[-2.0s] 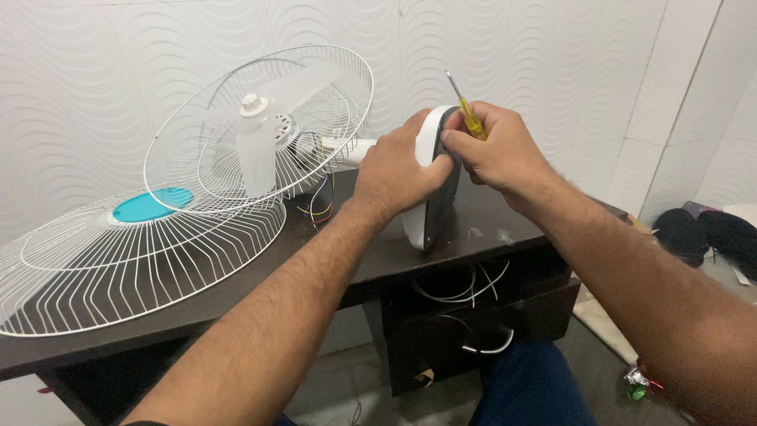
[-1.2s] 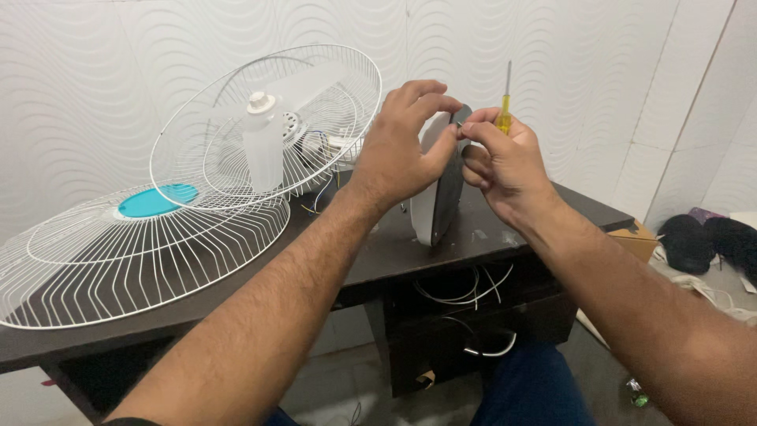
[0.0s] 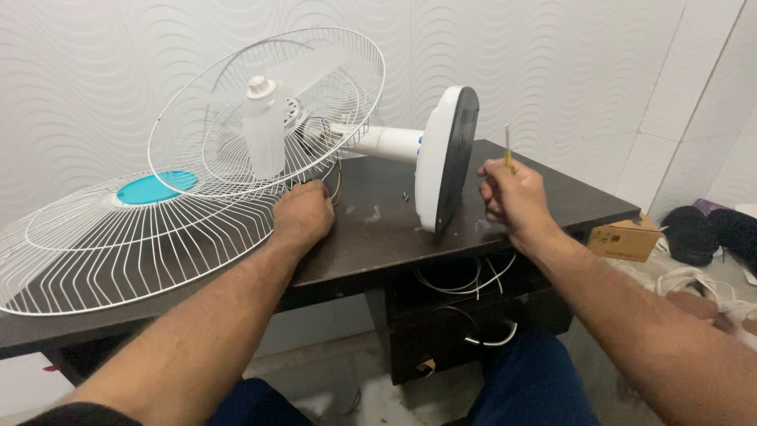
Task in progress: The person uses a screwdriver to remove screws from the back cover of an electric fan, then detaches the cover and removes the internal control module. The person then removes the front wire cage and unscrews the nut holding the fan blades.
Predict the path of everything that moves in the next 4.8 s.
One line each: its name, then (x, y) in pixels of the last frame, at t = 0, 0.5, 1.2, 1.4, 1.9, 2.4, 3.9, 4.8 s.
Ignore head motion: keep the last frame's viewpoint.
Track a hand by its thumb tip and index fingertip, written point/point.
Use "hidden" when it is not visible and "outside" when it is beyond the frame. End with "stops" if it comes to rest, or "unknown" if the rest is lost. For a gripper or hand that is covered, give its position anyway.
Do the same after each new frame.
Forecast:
yellow-handled screwdriver: (509, 155) (491, 160) (510, 120) (509, 119) (510, 115) (509, 116) (514, 114) (506, 115)
left hand: (328, 201)/(322, 197) (382, 179)/(376, 179) (466, 123)/(457, 85) (466, 124)/(455, 89) (465, 125)/(459, 88) stops
right hand: (488, 163)/(484, 174) (483, 165)/(468, 177) (515, 128)/(515, 137) (517, 125)/(516, 131) (518, 121)/(519, 128) (515, 123)/(516, 128) (520, 109)/(517, 133) (513, 116)/(521, 126)

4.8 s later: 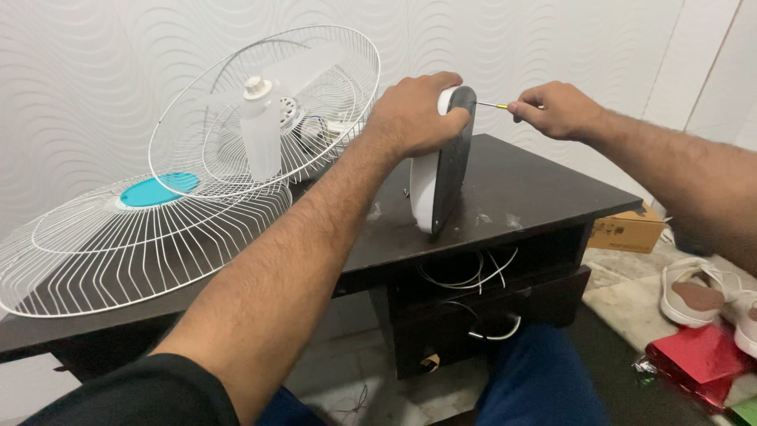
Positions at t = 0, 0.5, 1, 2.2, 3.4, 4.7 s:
yellow-handled screwdriver: (502, 106) (502, 105) (503, 101) (500, 97) (500, 100) (491, 80)
right hand: (508, 107)/(517, 117) (511, 105)/(524, 131) (511, 111)/(519, 104) (513, 104)/(526, 101) (507, 108)/(523, 109) (481, 91)/(481, 106)

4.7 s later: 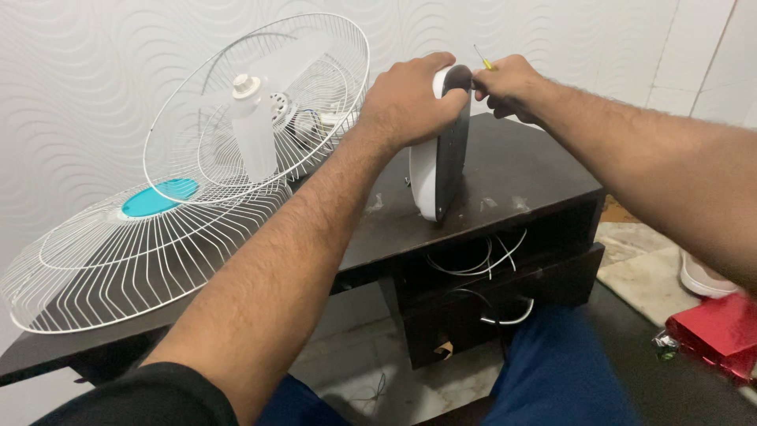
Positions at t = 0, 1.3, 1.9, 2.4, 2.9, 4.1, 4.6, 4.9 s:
yellow-handled screwdriver: (486, 63) (489, 64) (490, 59) (493, 58) (497, 60) (501, 15) (479, 13) (479, 49)
small metal screw: (472, 88) (470, 85) (470, 86) (471, 82) (470, 80) (464, 35) (437, 36) hidden
left hand: (454, 97)/(448, 58) (449, 98)/(443, 59) (452, 99)/(444, 60) (451, 100)/(445, 61) (452, 102)/(447, 62) (465, 96)/(445, 57) (439, 38)/(429, 29) (389, 161)/(383, 169)
right hand: (476, 76)/(477, 91) (472, 77)/(474, 84) (473, 77)/(480, 77) (473, 76)/(478, 74) (474, 76)/(476, 75) (469, 38)/(476, 27) (438, 43)/(446, 41) (431, 29)/(442, 42)

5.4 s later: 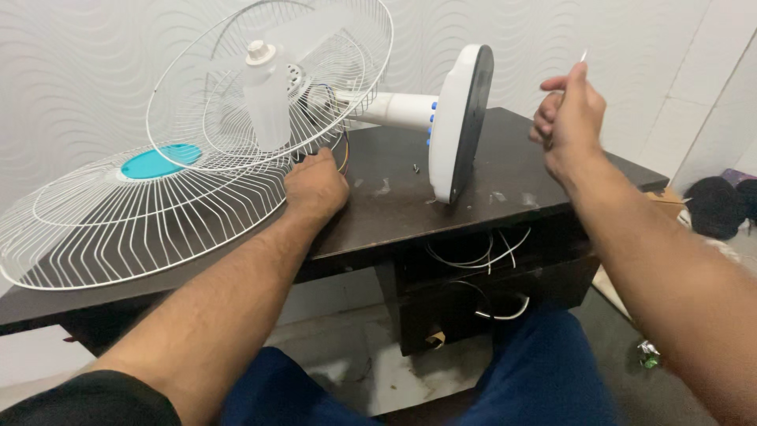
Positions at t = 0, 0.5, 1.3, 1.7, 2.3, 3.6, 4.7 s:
yellow-handled screwdriver: (581, 65) (534, 105) (492, 198) (490, 194) (490, 194) (488, 197) (492, 200)
left hand: (337, 173)/(325, 164) (363, 179)/(345, 168) (452, 146)/(434, 125) (456, 151)/(433, 126) (453, 150)/(431, 127) (456, 156)/(430, 130) (459, 160)/(432, 133)
right hand: (584, 64)/(547, 88) (537, 109)/(512, 130) (510, 198)/(505, 215) (508, 194)/(505, 209) (508, 194)/(501, 202) (501, 196)/(500, 220) (500, 191)/(502, 219)

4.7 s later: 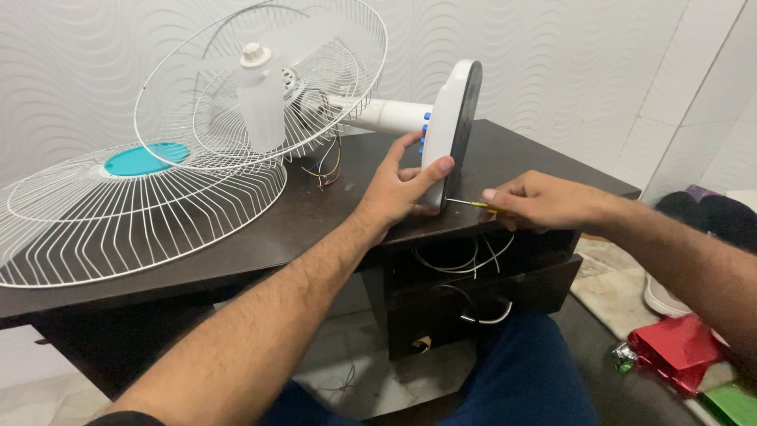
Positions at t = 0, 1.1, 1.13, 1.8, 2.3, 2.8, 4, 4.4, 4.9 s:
yellow-handled screwdriver: (478, 205) (477, 203) (477, 204) (471, 184) (466, 177) stops
right hand: (486, 196)/(487, 224) (481, 217)/(494, 210) (482, 214)/(493, 211) (456, 202)/(460, 211) (447, 194)/(449, 204) (450, 189)/(453, 202) (443, 200)/(449, 199) (445, 202)/(448, 203) (444, 202)/(448, 196)

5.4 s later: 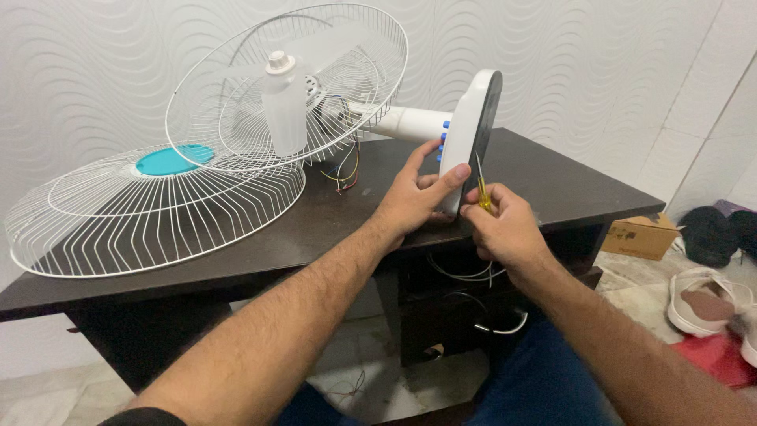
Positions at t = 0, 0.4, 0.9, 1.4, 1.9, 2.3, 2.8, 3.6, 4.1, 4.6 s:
yellow-handled screwdriver: (483, 189) (486, 188) (487, 188) (483, 190) (487, 188) (513, 177) (504, 167) (568, 157) (536, 152) (511, 156)
small metal screw: (461, 207) (462, 209) (462, 207) (460, 209) (462, 207) (481, 190) (468, 165) hidden hidden hidden
left hand: (464, 171)/(441, 145) (464, 172)/(441, 144) (463, 172)/(440, 145) (462, 172)/(439, 144) (461, 173)/(439, 144) (463, 174)/(436, 145) (461, 183)/(460, 165) (349, 183)/(340, 180) (362, 175)/(345, 164) (476, 194)/(438, 134)
right hand: (465, 209)/(469, 206) (464, 211)/(467, 208) (465, 202)/(466, 205) (462, 209)/(467, 207) (465, 201)/(468, 206) (484, 190)/(490, 185) (476, 168)/(487, 158) (533, 159)/(532, 148) (514, 164)/(513, 166) (521, 162)/(519, 163)

